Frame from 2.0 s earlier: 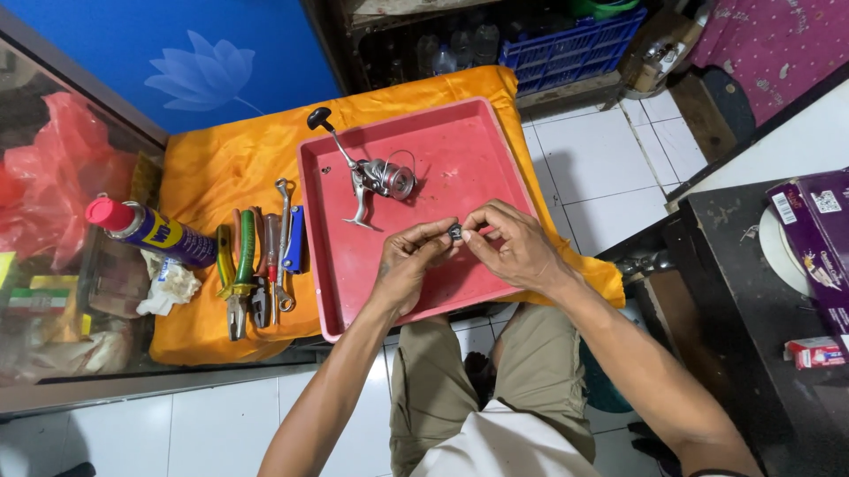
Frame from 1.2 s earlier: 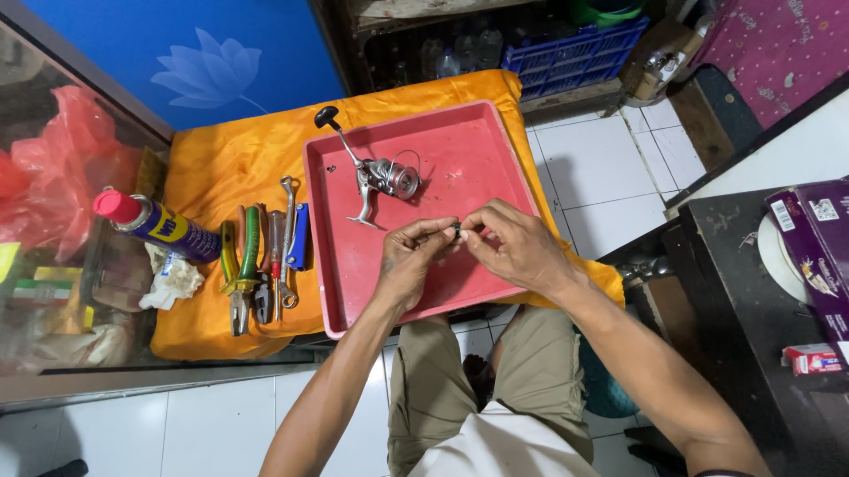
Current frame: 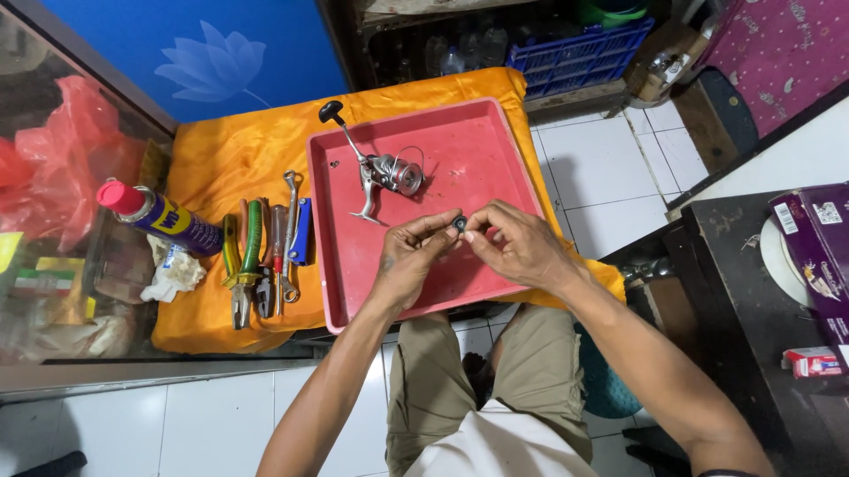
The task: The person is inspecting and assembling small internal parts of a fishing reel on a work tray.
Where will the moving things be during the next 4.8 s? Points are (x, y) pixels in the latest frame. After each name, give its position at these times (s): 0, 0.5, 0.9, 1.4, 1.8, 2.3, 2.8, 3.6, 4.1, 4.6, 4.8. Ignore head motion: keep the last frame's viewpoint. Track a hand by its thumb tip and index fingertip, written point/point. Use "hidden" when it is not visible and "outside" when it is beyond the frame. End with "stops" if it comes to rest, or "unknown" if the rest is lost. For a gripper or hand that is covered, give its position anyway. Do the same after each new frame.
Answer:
left hand: (457, 234)/(456, 211) (453, 226)/(452, 208) (455, 230)/(456, 213) (453, 239)/(455, 226) (443, 238)/(446, 226) (449, 240)/(451, 225) stops
right hand: (472, 236)/(470, 233) (474, 233)/(473, 227) (480, 229)/(479, 222) (485, 244)/(481, 238) (489, 244)/(492, 245) (483, 247)/(486, 242) (483, 247)/(490, 245) (480, 249)/(479, 245) stops

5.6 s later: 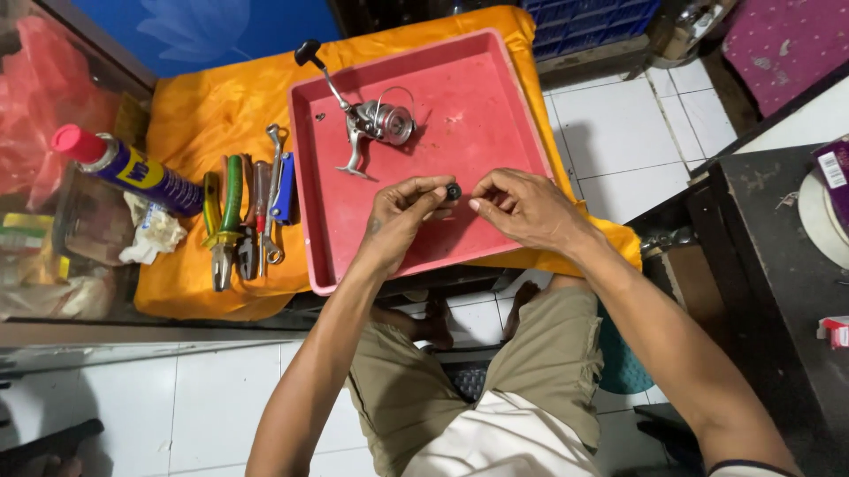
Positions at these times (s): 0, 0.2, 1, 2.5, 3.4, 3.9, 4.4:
small black round knob: (452, 191) (453, 178) hidden (447, 160) (449, 167) stops
left hand: (446, 192)/(450, 177) (449, 179)/(453, 163) (423, 153)/(421, 146) (415, 177)/(420, 174) stops
right hand: (479, 206)/(477, 198) (461, 196)/(453, 160) (459, 138)/(468, 150) (455, 162)/(445, 154) (456, 170)/(447, 162) stops

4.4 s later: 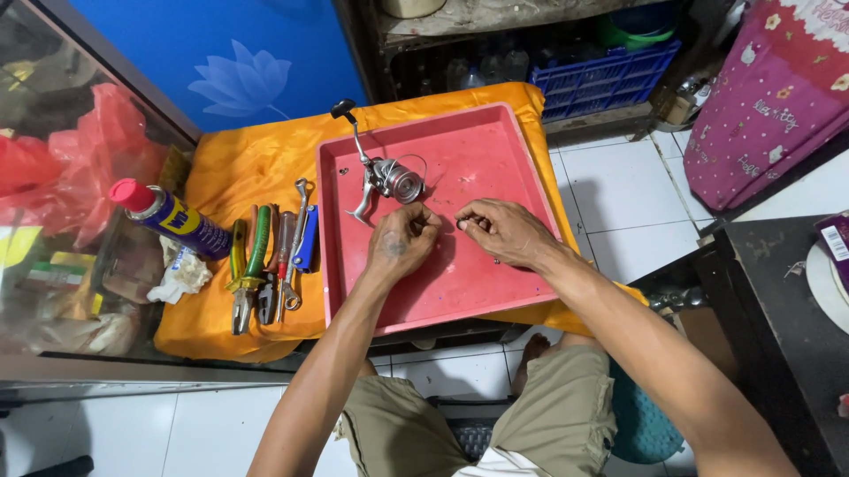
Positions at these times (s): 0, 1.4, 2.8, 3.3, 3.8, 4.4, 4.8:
white plastic disc: (426, 232) (426, 232) (426, 232) (426, 232) (426, 232) (427, 226) (445, 220)

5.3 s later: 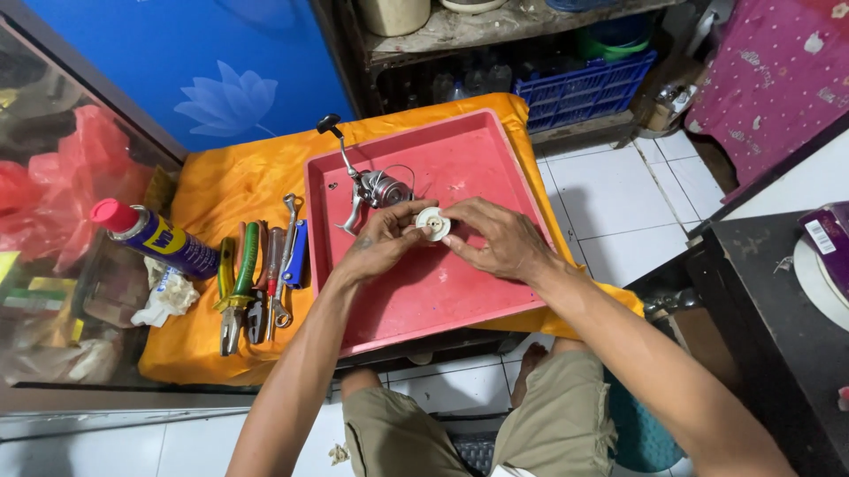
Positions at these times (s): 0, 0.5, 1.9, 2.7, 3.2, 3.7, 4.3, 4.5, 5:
left hand: (430, 230)/(436, 199) (430, 228)/(433, 191) (425, 229)/(433, 192) (429, 236)/(438, 195) (431, 239)/(441, 202) (431, 241)/(444, 207) (430, 244)/(436, 196) stops
right hand: (451, 239)/(442, 216) (444, 237)/(436, 222) (444, 237)/(444, 224) (446, 238)/(441, 228) (447, 241)/(444, 229) (447, 243)/(444, 238) (447, 240)/(440, 227) stops

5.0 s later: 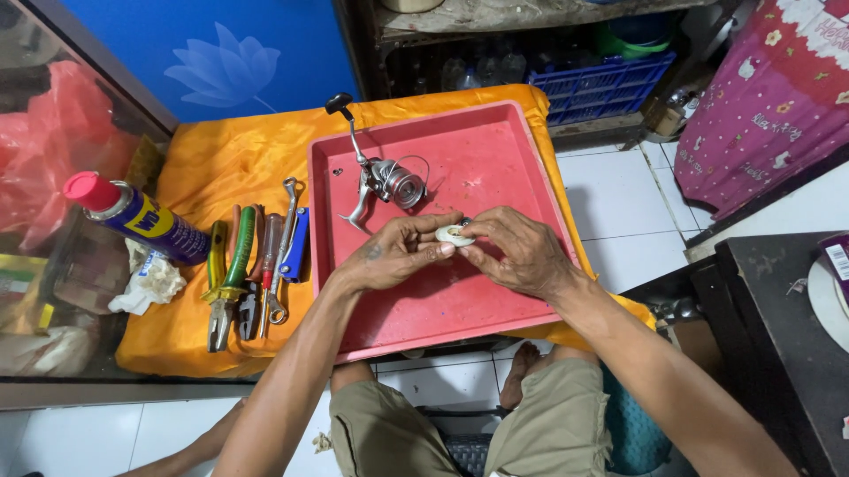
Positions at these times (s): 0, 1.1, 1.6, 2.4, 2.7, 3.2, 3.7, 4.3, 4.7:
left hand: (451, 252)/(462, 215) (449, 243)/(460, 200) (452, 244)/(460, 205) (455, 249)/(464, 198) (455, 253)/(463, 204) (449, 248)/(463, 204) (445, 244)/(464, 207) (447, 244)/(462, 209) (447, 237)/(453, 200)

